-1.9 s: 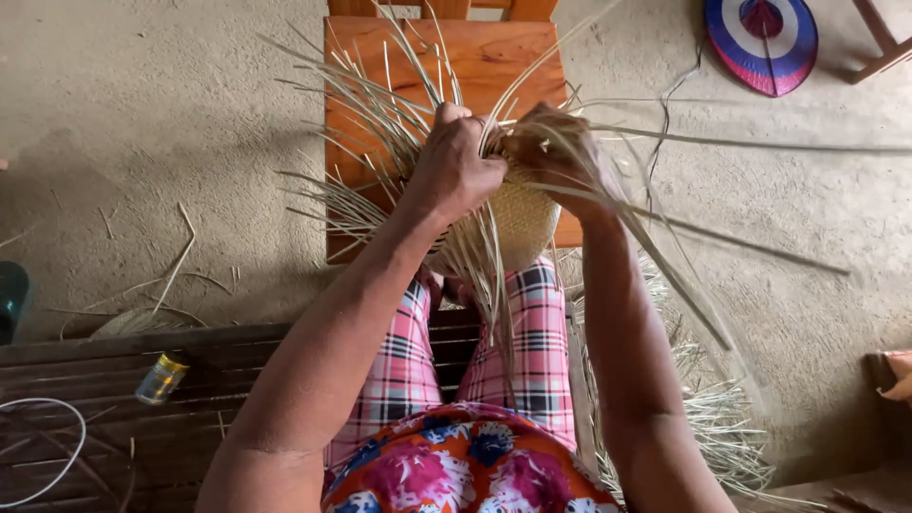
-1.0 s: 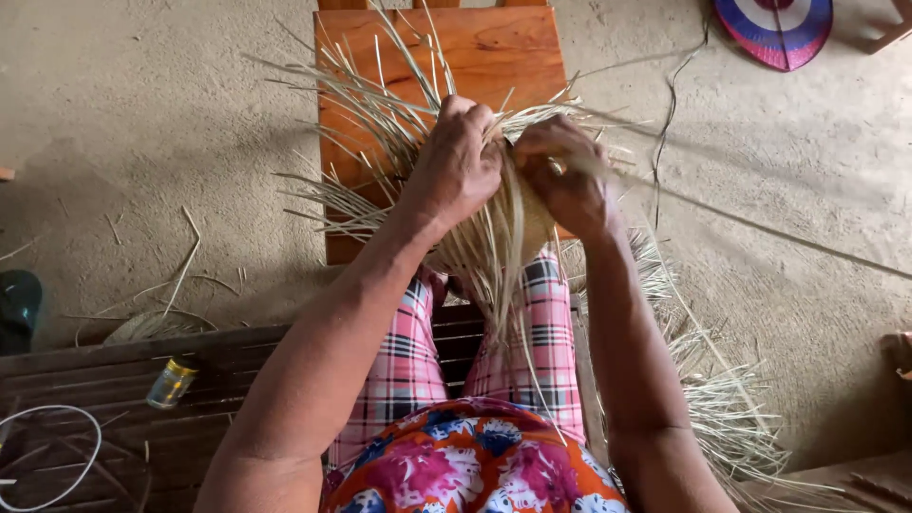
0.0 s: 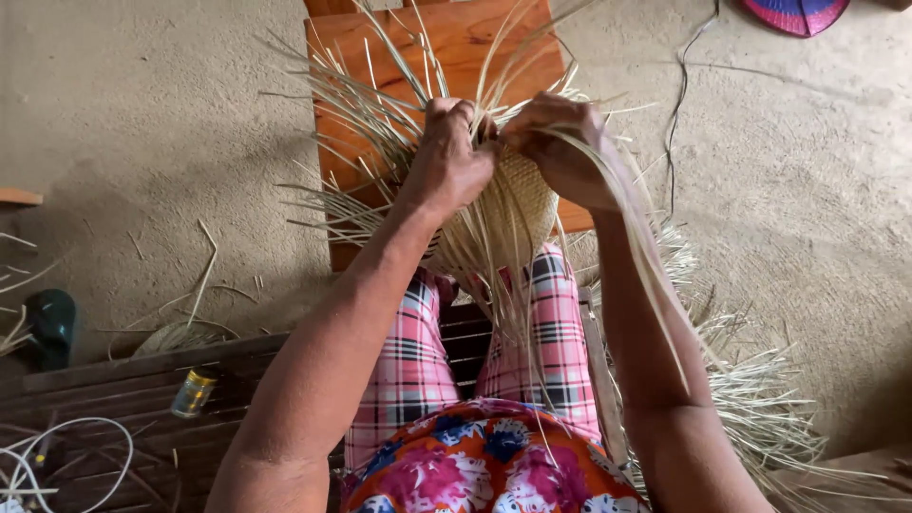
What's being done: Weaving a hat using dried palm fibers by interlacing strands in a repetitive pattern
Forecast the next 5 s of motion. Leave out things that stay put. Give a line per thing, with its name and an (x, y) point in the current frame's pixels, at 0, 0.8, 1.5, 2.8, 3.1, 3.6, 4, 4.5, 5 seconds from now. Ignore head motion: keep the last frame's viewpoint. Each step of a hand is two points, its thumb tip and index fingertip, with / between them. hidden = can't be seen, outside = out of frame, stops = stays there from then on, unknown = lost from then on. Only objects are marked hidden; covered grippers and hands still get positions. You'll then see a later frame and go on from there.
partly woven palm fiber hat: (496, 197) (495, 202) (498, 197) (482, 203) (483, 205) (480, 209) (483, 202) (485, 198) (479, 207)
left hand: (494, 142)/(488, 129) (492, 143)/(473, 118) (503, 144)/(466, 115) (450, 174)/(448, 156) (456, 173)/(447, 152) (454, 169)/(448, 147) (454, 169)/(451, 142) (456, 173)/(444, 147) (455, 173)/(461, 131)
right hand: (502, 135)/(498, 137) (500, 121)/(503, 125) (512, 146)/(522, 158) (513, 155)/(490, 150) (509, 163)/(478, 155) (491, 184)/(457, 171) (531, 219)/(525, 134) (475, 72)/(490, 98) (481, 192)/(486, 151)

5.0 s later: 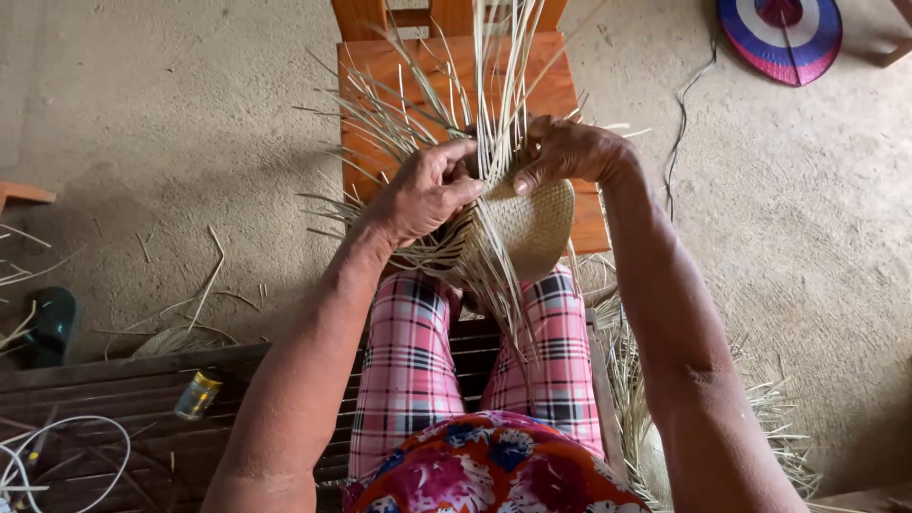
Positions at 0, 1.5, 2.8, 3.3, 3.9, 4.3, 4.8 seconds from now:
left hand: (482, 188)/(488, 150) (482, 195)/(476, 143) (488, 190)/(503, 124) (488, 186)/(501, 154) (490, 187)/(502, 153) (491, 183)/(499, 156) (487, 178)/(497, 160)
right hand: (505, 207)/(510, 170) (527, 193)/(502, 149) (503, 208)/(487, 166) (498, 185)/(496, 183) (489, 170)/(497, 168) (500, 197)/(499, 185) (502, 198)/(502, 185)

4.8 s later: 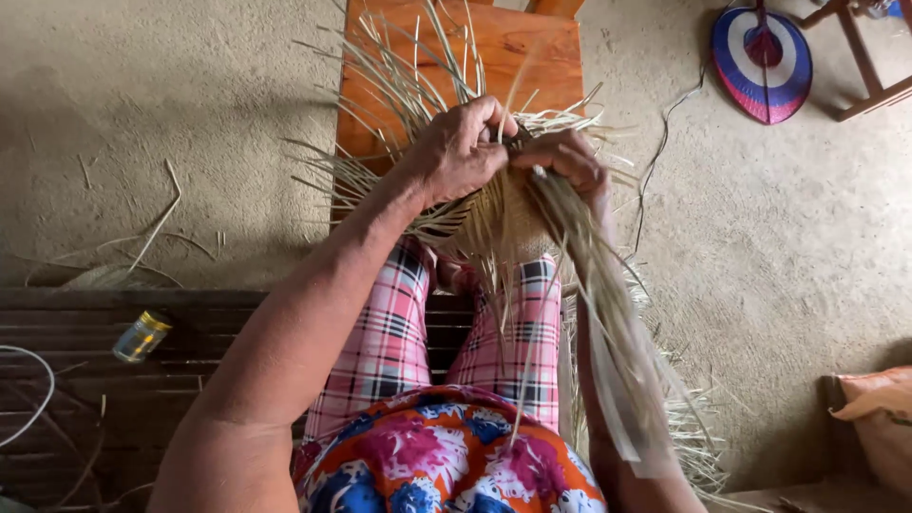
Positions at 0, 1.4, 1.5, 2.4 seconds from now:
left hand: (495, 150)/(508, 134) (505, 146)/(502, 125) (505, 152)/(504, 117) (521, 147)/(505, 134)
right hand: (511, 172)/(512, 159) (548, 101)/(564, 117) (517, 127)/(525, 120) (601, 109)/(584, 117)

